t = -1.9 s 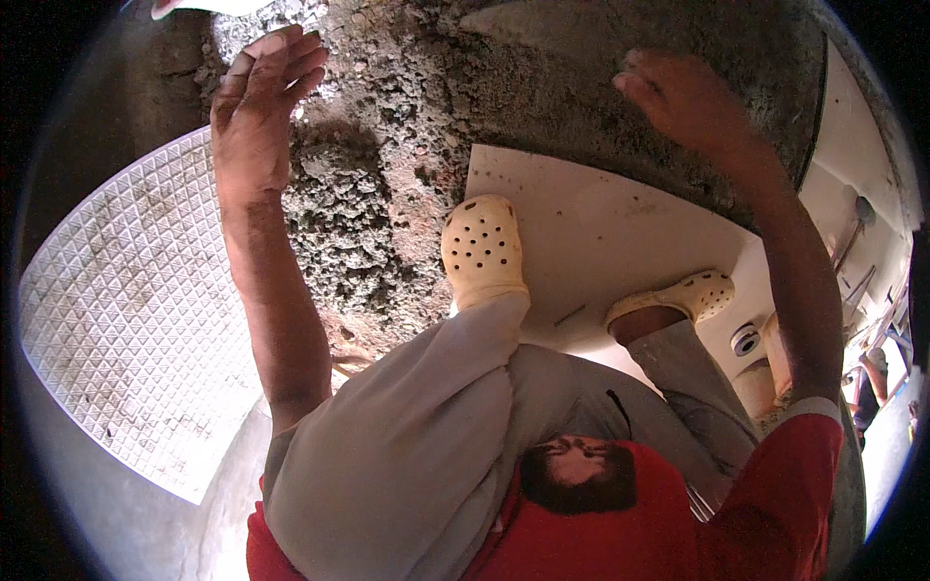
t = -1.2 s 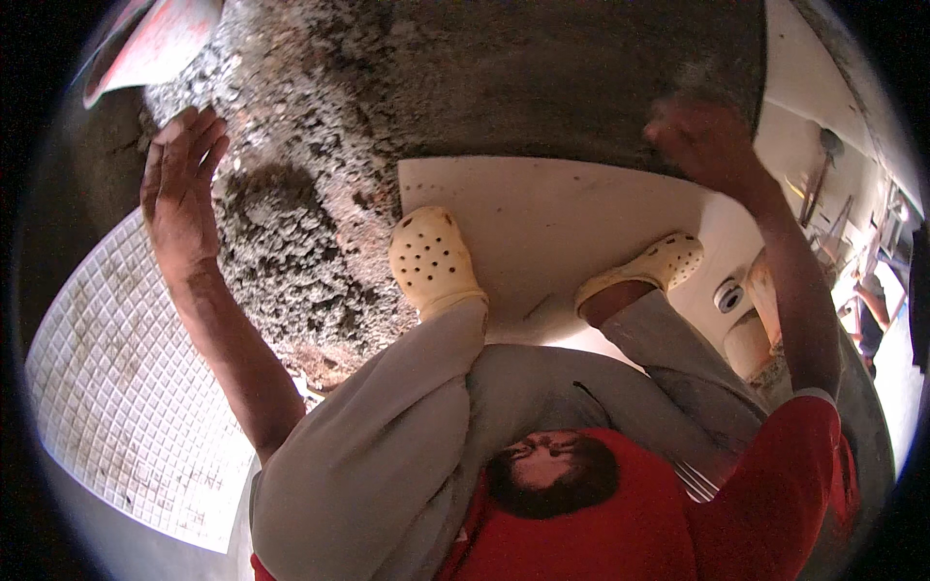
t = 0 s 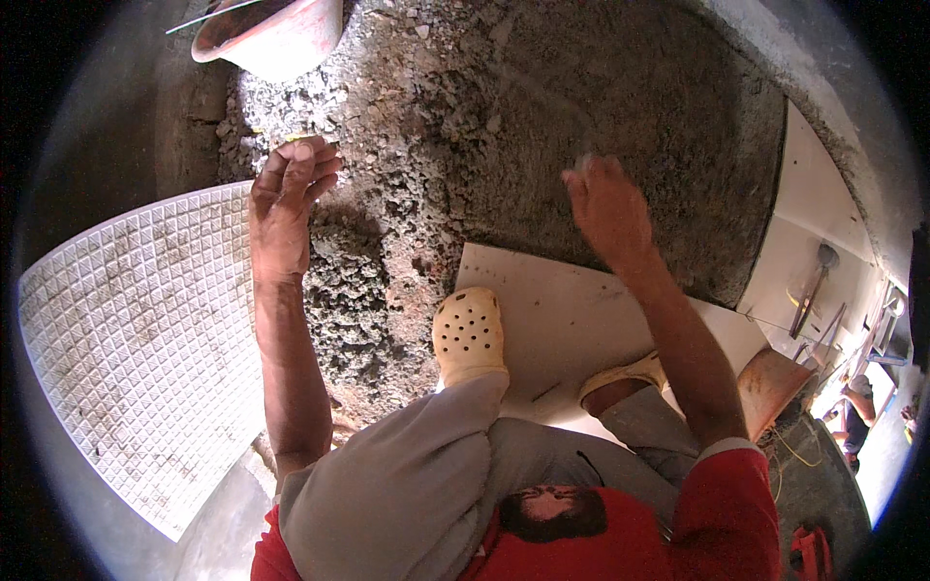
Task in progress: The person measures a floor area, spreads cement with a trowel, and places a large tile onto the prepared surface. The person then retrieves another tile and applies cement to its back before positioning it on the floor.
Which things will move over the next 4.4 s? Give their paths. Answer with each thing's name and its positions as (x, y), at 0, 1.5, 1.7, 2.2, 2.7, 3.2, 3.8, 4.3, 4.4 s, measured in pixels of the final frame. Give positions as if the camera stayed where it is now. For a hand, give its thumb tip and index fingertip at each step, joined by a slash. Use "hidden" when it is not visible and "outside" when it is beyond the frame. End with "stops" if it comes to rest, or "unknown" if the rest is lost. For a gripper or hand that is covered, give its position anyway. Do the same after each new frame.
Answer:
pointed trowel with wooden handle: (578, 128) (517, 67) (609, 65) (520, 64) (605, 168) (671, 218) (636, 221) (557, 113) (539, 104)
left hand: (303, 144)/(321, 141) (289, 151)/(308, 149) (283, 158)/(301, 154) (292, 143)/(312, 139) (288, 147)/(307, 144) (288, 141)/(305, 134) (268, 157)/(284, 148) (261, 170)/(281, 160) (265, 168)/(284, 159)
right hand: (571, 171)/(592, 164) (507, 101)/(530, 92) (569, 100)/(592, 82) (508, 109)/(530, 100) (569, 186)/(589, 183) (624, 218)/(627, 232) (585, 211)/(590, 218) (506, 134)/(534, 132) (495, 128)/(527, 120)

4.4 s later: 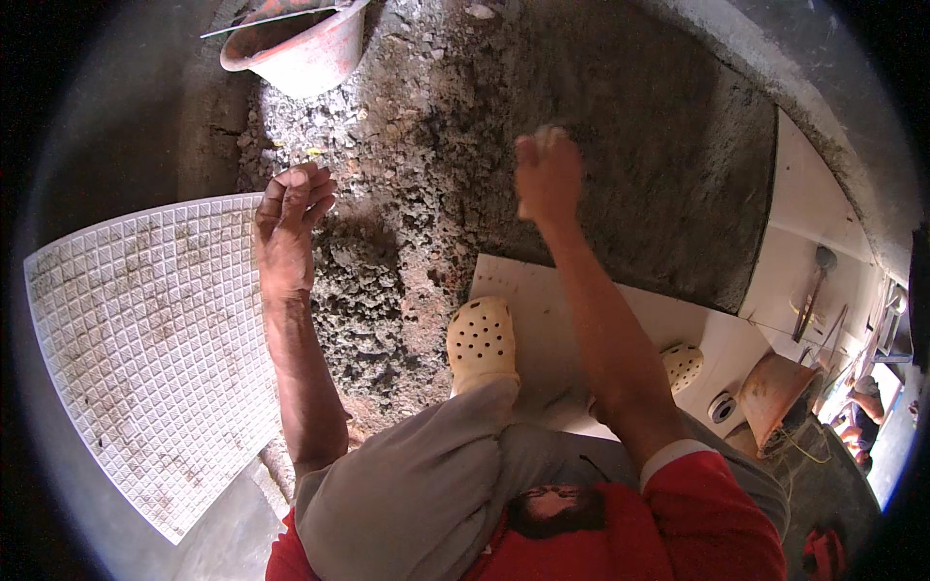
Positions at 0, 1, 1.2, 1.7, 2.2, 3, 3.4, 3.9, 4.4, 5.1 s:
pointed trowel with wooden handle: (546, 123) (645, 5) (457, 119) (378, 166) (354, 176) stops
mortar-coated scooping trowel: outside outside outside outside (359, 17) (356, 31) (335, 12) (328, 22) (315, 6) outside
black rectangular plastering float: (269, 20) (269, 20) (269, 20) (269, 20) (269, 20) (237, 8) (208, 76) (209, 80) (199, 83) (158, 55)
left hand: (296, 173)/(313, 167) (256, 216)/(273, 205) (241, 182)/(263, 173) (273, 12)/(249, 67) (301, 85)/(285, 95) (250, 21)/(236, 22) (229, 67)/(221, 88) (227, 73)/(224, 83) (215, 78)/(221, 74) (208, 27)/(190, 29)
right hand: (506, 146)/(535, 139) (505, 68)/(533, 46) (448, 167)/(462, 158) (375, 193)/(389, 183) (354, 15)/outside (356, 45)/(364, 20) (323, 12)/(344, 10) (315, 16)/(341, 20) outside (386, 19)/outside

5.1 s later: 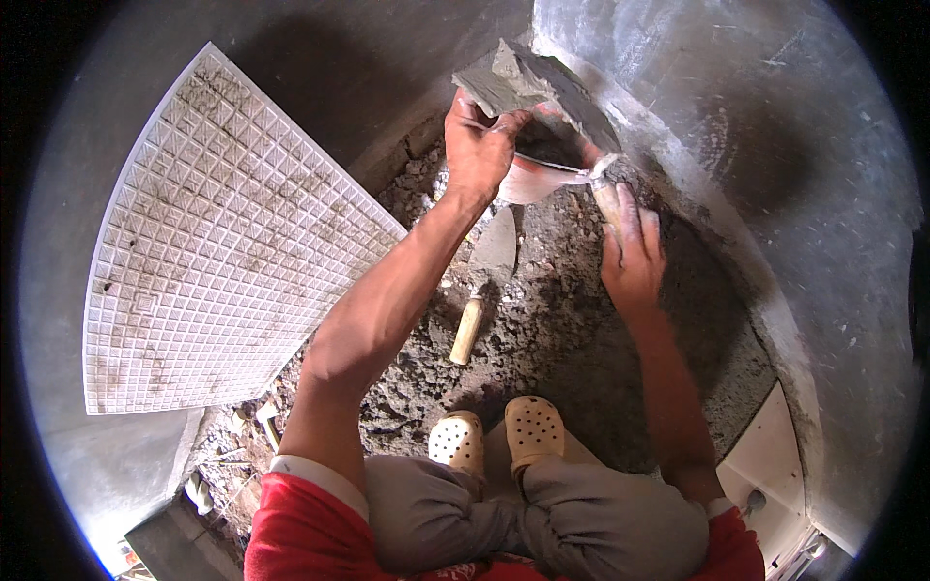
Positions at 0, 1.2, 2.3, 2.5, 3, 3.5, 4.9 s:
mortar-coated scooping trowel: (596, 157) (618, 133) (625, 158) (620, 159) (578, 185) hidden hidden
black rectangular plastering float: (498, 87) (294, 370) (247, 384) (222, 388) (170, 424) (265, 393) (117, 431)
left hand: (530, 106)/(512, 83) (316, 377)/(308, 362) (260, 381)/(257, 376) (236, 382)/(232, 376) (178, 410)/(182, 401) (273, 393)/(267, 387) (121, 391)/(125, 386)
right hand: (617, 229)/(627, 191) (616, 145)/(621, 131) (659, 174)/(660, 155) (650, 172)/(652, 153) (588, 198)/(584, 185) (360, 389)/(360, 377) (127, 379)/(132, 368)

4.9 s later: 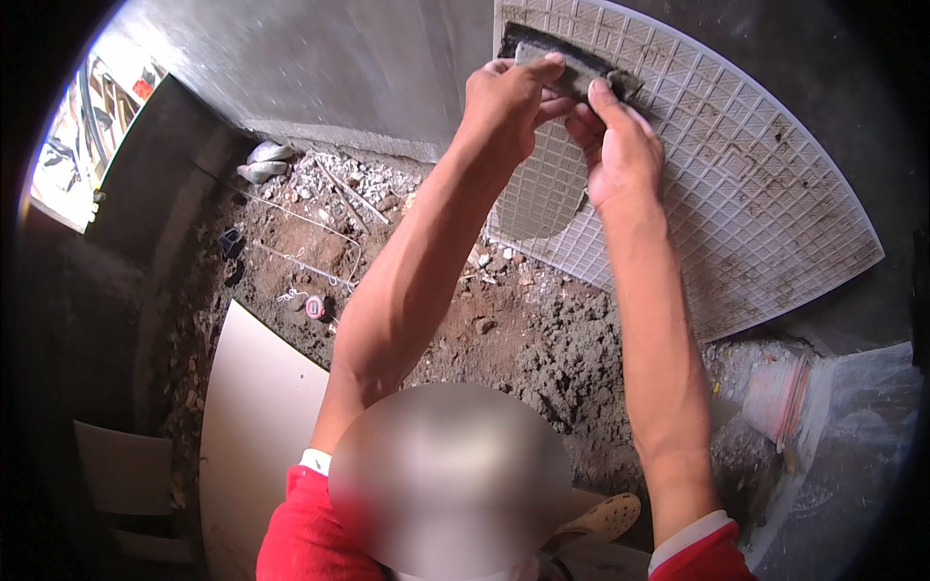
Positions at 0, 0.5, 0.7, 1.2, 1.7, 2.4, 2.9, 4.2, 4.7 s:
black rectangular plastering float: (570, 65) (541, 186) (518, 258) (529, 242) (620, 99) (661, 107) (706, 111) (798, 178) (803, 201)
left hand: (558, 61)/(546, 65) (527, 197)/(525, 184) (508, 262)/(505, 255) (522, 240)/(515, 235) (624, 99)/(605, 110) (669, 138)/(635, 122) (487, 82)/(480, 76) (605, 187)/(605, 141) (684, 110)/(728, 64)
right hand: (595, 84)/(593, 87) (565, 218)/(562, 209) (534, 273)/(532, 272) (545, 256)/(551, 255) (661, 140)/(649, 135) (625, 164)/(656, 157) (675, 129)/(706, 143) (803, 213)/(807, 186) (794, 222)/(810, 216)

